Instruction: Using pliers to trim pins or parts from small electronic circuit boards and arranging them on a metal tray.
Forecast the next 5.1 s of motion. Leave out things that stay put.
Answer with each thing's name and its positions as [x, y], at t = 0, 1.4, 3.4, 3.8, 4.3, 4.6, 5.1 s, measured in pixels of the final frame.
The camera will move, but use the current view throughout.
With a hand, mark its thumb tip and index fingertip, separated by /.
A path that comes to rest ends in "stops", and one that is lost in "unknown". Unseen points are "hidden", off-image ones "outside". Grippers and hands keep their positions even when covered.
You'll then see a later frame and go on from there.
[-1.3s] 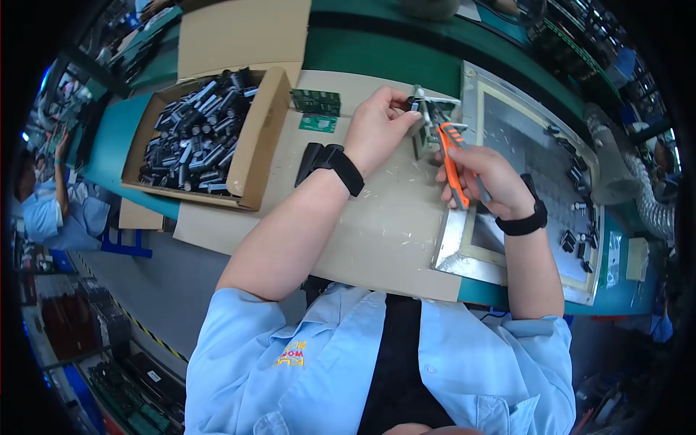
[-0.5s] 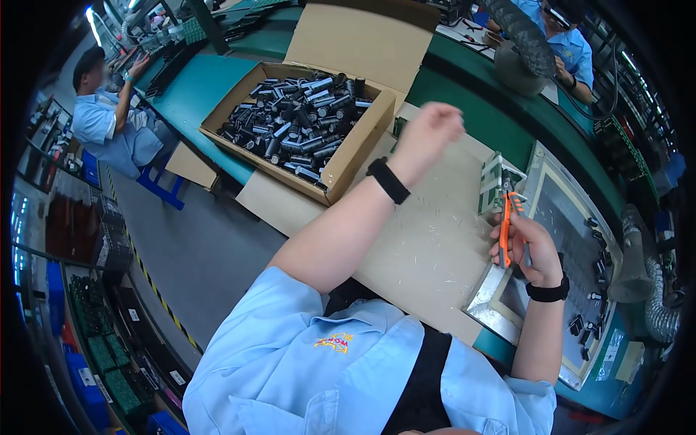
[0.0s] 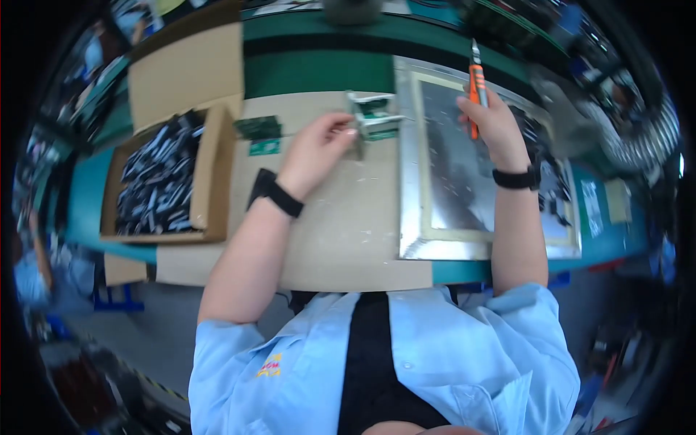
orange-handled cutting pliers: [477, 87] [521, 96] [431, 96] [425, 107] [399, 135] [402, 138] [405, 142]
black cylindrical capacitor: hidden hidden [370, 124] [355, 116] stops
left hand: [352, 132]/[352, 120] [361, 131]/[363, 124] [369, 141]/[368, 122] [356, 126]/[350, 111] [358, 125]/[352, 117] [357, 123]/[353, 115] [357, 124]/[354, 112]
right hand: [458, 100]/[461, 99] [513, 106]/[519, 103] [418, 133]/[413, 117] [411, 131]/[411, 125] [395, 151]/[395, 152] [398, 154]/[400, 156] [403, 156]/[409, 163]

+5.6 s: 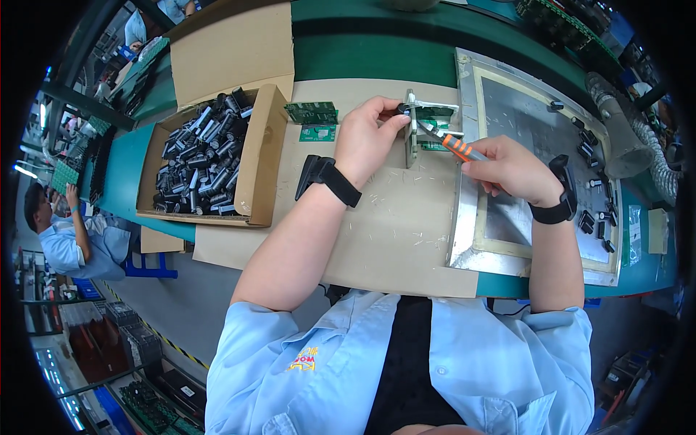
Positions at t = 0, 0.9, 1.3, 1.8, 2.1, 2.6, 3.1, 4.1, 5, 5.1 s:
orange-handled cutting pliers: [457, 147] [457, 138] [468, 146] [455, 141] [454, 140] [454, 139] [457, 143] [464, 142] [567, 105] [579, 119]
left hand: [399, 119]/[398, 106] [405, 122]/[399, 108] [412, 122]/[406, 109] [412, 118]/[407, 104] [411, 117]/[406, 104] [412, 118]/[407, 104] [412, 116]/[404, 101] [214, 107]/[231, 92] [412, 121]/[415, 114] [413, 125]/[418, 120]
right hand: [464, 167]/[472, 178] [465, 162]/[458, 150] [475, 170]/[473, 171] [459, 161]/[457, 162] [451, 158]/[450, 163] [449, 155]/[459, 170] [458, 142]/[448, 158] [471, 134]/[456, 148] [552, 118]/[565, 117] [572, 132]/[583, 131]

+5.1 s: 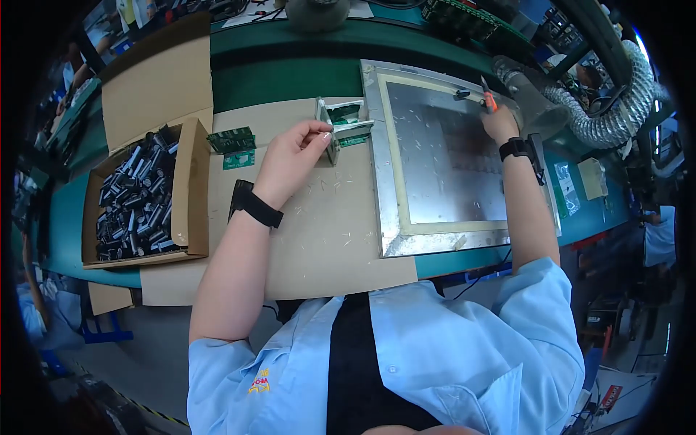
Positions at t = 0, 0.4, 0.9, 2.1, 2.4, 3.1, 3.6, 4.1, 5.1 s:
orange-handled cutting pliers: [489, 100] [488, 107] [403, 92] [393, 115] [385, 117] [371, 150] [367, 149] [360, 144] [367, 144]
black cylindrical capacitor: hidden hidden [384, 128] [322, 121] [321, 121] [324, 120] [324, 116] [325, 115] [302, 99]
left hand: [326, 136]/[330, 131] [324, 133]/[328, 128] [350, 147]/[352, 128] [322, 129]/[312, 119] [323, 130]/[317, 119] [326, 128]/[318, 122] [324, 123]/[318, 118] [323, 121]/[321, 115] [299, 108]/[291, 98]
right hand: [484, 114]/[494, 110] [489, 123]/[494, 118] [391, 118]/[383, 98] [379, 125]/[371, 117] [375, 133]/[367, 128] [372, 166]/[371, 171] [363, 156]/[368, 168] [353, 148]/[360, 159] [372, 137]/[357, 150]

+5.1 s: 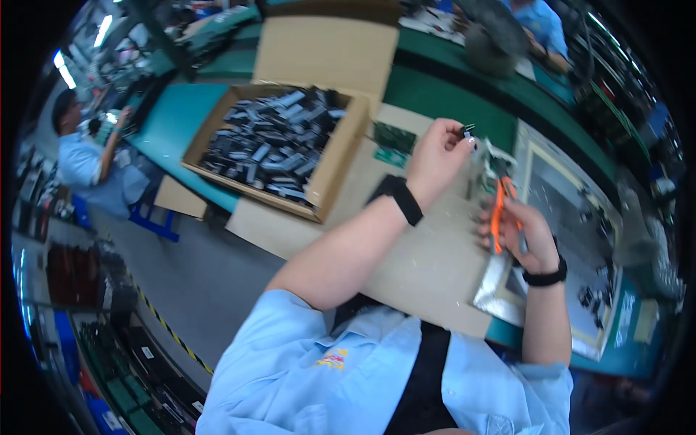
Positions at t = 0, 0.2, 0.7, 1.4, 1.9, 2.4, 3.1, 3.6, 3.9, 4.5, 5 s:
orange-handled cutting pliers: [502, 201] [503, 205] [509, 200] [600, 257] [597, 249] [601, 242] [521, 179] [532, 171] [524, 177] [508, 185] [524, 185]
black cylindrical capacitor: [468, 134] [369, 86] hidden hidden hidden hidden hidden hidden hidden hidden hidden
black cylindrical capacitor: hidden hidden hidden hidden hidden hidden [490, 197] [479, 168] [463, 161] [472, 198] [485, 212]
left hand: [464, 141]/[458, 128] [354, 87]/[363, 79] [401, 98]/[408, 93] [478, 177]/[478, 166] [479, 179]/[479, 170] [480, 178]/[479, 171] [495, 209]/[504, 189] [485, 179]/[488, 158] [467, 152]/[467, 144] [483, 175]/[482, 177] [484, 191]/[486, 182]
right hand: [509, 198]/[491, 201] [508, 200]/[490, 203] [513, 197]/[498, 197] [593, 270]/[602, 264] [593, 263]/[599, 250] [600, 258]/[604, 245] [510, 205]/[502, 182] [520, 190]/[512, 163] [510, 197]/[506, 171] [488, 204]/[491, 184] [508, 197]/[502, 186]

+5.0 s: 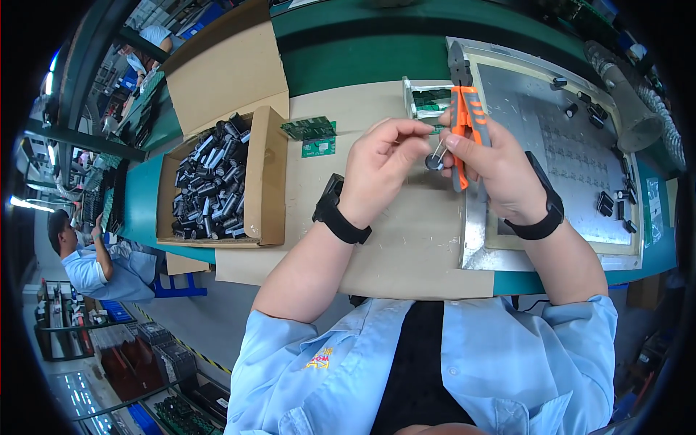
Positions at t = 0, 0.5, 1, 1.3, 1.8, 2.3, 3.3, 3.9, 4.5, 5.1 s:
orange-handled cutting pliers: [467, 111] [486, 97] [462, 106] [453, 110] [462, 105] [444, 110] [461, 105] [470, 105] [450, 109] [455, 108]
green circuit board jig: [427, 100] [427, 100] [427, 100] [427, 100] [427, 100] [428, 115] [433, 121] [442, 120] [423, 126] [424, 124]
black cylindrical capacitor: [435, 162] [442, 204] [430, 155] [414, 136] [375, 110] [398, 114] [413, 113] [417, 112] [403, 116] [404, 116]
left hand: [421, 140]/[422, 127] [436, 210]/[437, 179] [435, 174]/[433, 154] [416, 132]/[414, 113] [378, 107]/[377, 91] [404, 120]/[396, 107] [422, 128]/[408, 116] [421, 122]/[412, 112] [407, 126]/[398, 114] [406, 124]/[399, 117]
right hand: [449, 136]/[442, 124] [464, 113]/[458, 102] [447, 132]/[442, 112] [435, 147]/[432, 118] [445, 137]/[438, 112] [447, 142]/[444, 113] [464, 135]/[451, 112] [466, 136]/[453, 110] [455, 143]/[441, 117] [455, 138]/[441, 115]

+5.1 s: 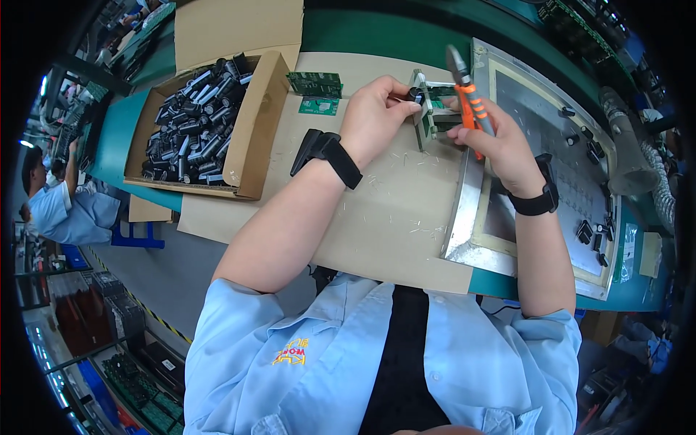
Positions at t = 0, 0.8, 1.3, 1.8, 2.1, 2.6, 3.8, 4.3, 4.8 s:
orange-handled cutting pliers: [470, 102] [463, 140] [458, 137] [459, 135] [465, 139] [463, 119] [471, 123] [470, 118] [544, 92]
black cylindrical capacitor: [415, 97] [419, 94] [420, 93] [421, 94] [421, 93] [406, 76] [283, 50] hidden hidden
left hand: [414, 105]/[409, 97] [416, 103]/[413, 94] [418, 103]/[413, 94] [418, 102]/[413, 93] [418, 102]/[413, 92] [409, 91]/[398, 65] [266, 49]/[287, 38] [307, 46]/[315, 40] [409, 102]/[412, 95]
right hand: [463, 129]/[453, 105] [461, 149]/[452, 151] [452, 145]/[450, 153] [445, 138]/[453, 155] [459, 132]/[450, 145] [458, 133]/[449, 129] [468, 133]/[456, 127] [469, 128]/[456, 122] [529, 98]/[525, 89]

